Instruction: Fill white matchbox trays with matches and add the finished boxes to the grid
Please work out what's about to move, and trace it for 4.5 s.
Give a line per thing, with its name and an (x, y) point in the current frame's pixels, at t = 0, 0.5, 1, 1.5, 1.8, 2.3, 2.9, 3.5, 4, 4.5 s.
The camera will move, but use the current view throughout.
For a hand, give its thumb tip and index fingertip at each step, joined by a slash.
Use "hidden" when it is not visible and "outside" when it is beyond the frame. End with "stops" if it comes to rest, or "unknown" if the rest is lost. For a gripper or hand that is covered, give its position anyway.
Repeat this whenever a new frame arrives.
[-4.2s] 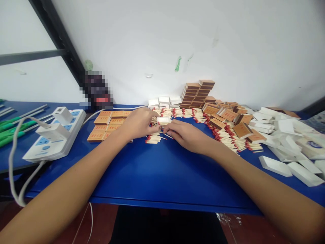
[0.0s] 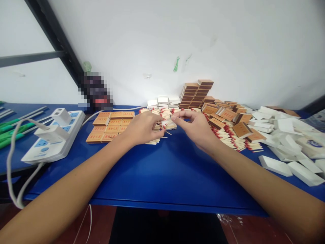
white matchbox tray: (168, 125) (168, 124) (165, 120) (164, 120) (164, 120) (167, 125) (164, 122) (164, 121) (164, 122) (165, 125)
left hand: (163, 130)/(158, 129) (163, 129)/(159, 127) (162, 125)/(159, 121) (160, 124)/(157, 120) (160, 124)/(157, 120) (161, 130)/(159, 125) (159, 127)/(155, 125) (159, 125)/(156, 122) (159, 128)/(153, 126) (159, 129)/(158, 126)
right hand: (171, 118)/(172, 120) (171, 117)/(172, 118) (170, 121)/(171, 121) (156, 144)/(154, 147) (157, 145)/(156, 148) (173, 122)/(172, 124) (169, 133)/(171, 134) (167, 135)/(167, 136) (172, 126)/(172, 129) (168, 128)/(167, 129)

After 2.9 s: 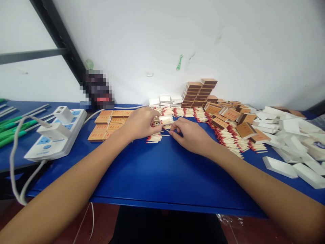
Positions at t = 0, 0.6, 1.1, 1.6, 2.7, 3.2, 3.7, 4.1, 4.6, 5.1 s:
right hand: (171, 132)/(173, 133) (169, 134)/(169, 135) (174, 125)/(174, 128) (170, 127)/(169, 128) (159, 143)/(159, 145) (175, 123)/(174, 124) (161, 140)/(159, 141) (159, 141)/(158, 142) (160, 141)/(159, 143) (172, 132)/(173, 136)

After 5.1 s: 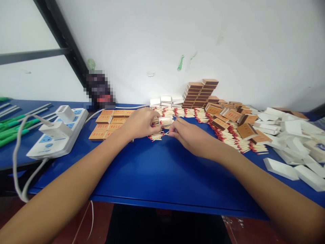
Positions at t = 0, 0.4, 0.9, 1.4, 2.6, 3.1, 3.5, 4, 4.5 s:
white matchbox tray: (166, 121) (169, 126) (169, 127) (170, 127) (170, 127) (169, 128) (168, 125) (166, 122) (166, 120)
left hand: (159, 126)/(158, 122) (162, 131)/(162, 126) (162, 131)/(164, 126) (163, 131)/(164, 126) (162, 131)/(162, 129) (163, 132)/(164, 129) (163, 130)/(162, 126) (161, 127)/(160, 122) (159, 123)/(158, 119)
right hand: (172, 132)/(173, 136) (175, 126)/(175, 128) (176, 125)/(176, 127) (177, 122)/(177, 124) (175, 123)/(175, 125) (174, 126)/(173, 128) (172, 126)/(173, 127) (168, 134)/(165, 137) (159, 141)/(161, 143)

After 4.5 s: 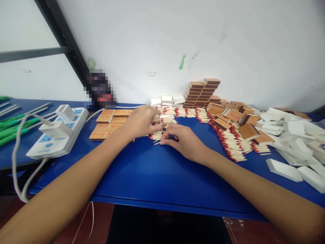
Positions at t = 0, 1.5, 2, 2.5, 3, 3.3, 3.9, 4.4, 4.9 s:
white matchbox tray: (167, 119) (167, 120) (167, 122) (172, 125) (173, 127) (177, 132) (176, 137) stops
small bunch of matches: (158, 142) (159, 144) (160, 143) (172, 124) hidden hidden hidden hidden hidden
left hand: (160, 123)/(159, 118) (160, 124)/(161, 119) (160, 126)/(161, 121) (165, 130)/(167, 124) (167, 130)/(167, 125) (170, 134)/(169, 132) (170, 140)/(169, 137) stops
right hand: (160, 140)/(162, 142) (163, 141)/(164, 143) (166, 139)/(167, 141) (176, 123)/(175, 125) (176, 125)/(178, 127) (178, 130)/(181, 133) (180, 136)/(183, 138) (179, 135)/(183, 138) (178, 134)/(179, 137)

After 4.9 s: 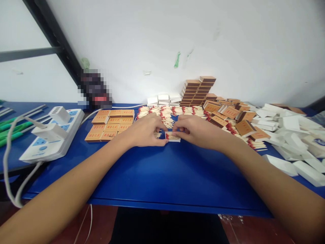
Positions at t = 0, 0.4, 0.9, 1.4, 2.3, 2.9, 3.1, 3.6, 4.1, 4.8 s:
white matchbox tray: (173, 137) (172, 136) (165, 122) (164, 120) (164, 120) (165, 125) (168, 127) (171, 125) (165, 119) (161, 117)
left hand: (166, 140)/(166, 135) (166, 140)/(165, 136) (160, 127)/(159, 124) (159, 124)/(157, 121) (158, 124)/(154, 123) (160, 130)/(158, 125) (162, 131)/(161, 126) (164, 130)/(164, 124) (159, 125)/(156, 121) (155, 120)/(153, 118)
right hand: (175, 133)/(176, 136) (172, 133)/(174, 134) (162, 140)/(161, 142) (157, 141)/(157, 141) (162, 141)/(164, 143) (178, 124)/(183, 127) (176, 121)/(180, 122) (174, 123)/(177, 124) (169, 132)/(171, 135) (157, 137)/(158, 139)

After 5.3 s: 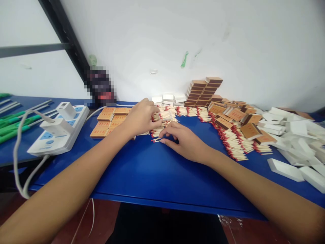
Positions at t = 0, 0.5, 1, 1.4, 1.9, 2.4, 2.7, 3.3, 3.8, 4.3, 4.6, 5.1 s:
white matchbox tray: (166, 116) (167, 116) (166, 116) (166, 117) (173, 124) (169, 121) (169, 121) (173, 124) (170, 119) stops
left hand: (160, 119)/(158, 117) (161, 120)/(158, 118) (161, 120)/(158, 118) (161, 121)/(158, 118) (166, 129)/(167, 123) (164, 125)/(164, 120) (163, 124)/(161, 122) (166, 128)/(167, 122) (164, 124)/(162, 121) stops
right hand: (164, 139)/(161, 140) (164, 140)/(163, 141) (164, 140)/(164, 142) (166, 140)/(167, 144) (178, 123)/(180, 124) (167, 137)/(167, 137) (163, 142)/(164, 145) (177, 123)/(177, 124) (165, 140)/(167, 138) (165, 139)/(163, 138) (165, 139)/(162, 138) (165, 140)/(166, 141)

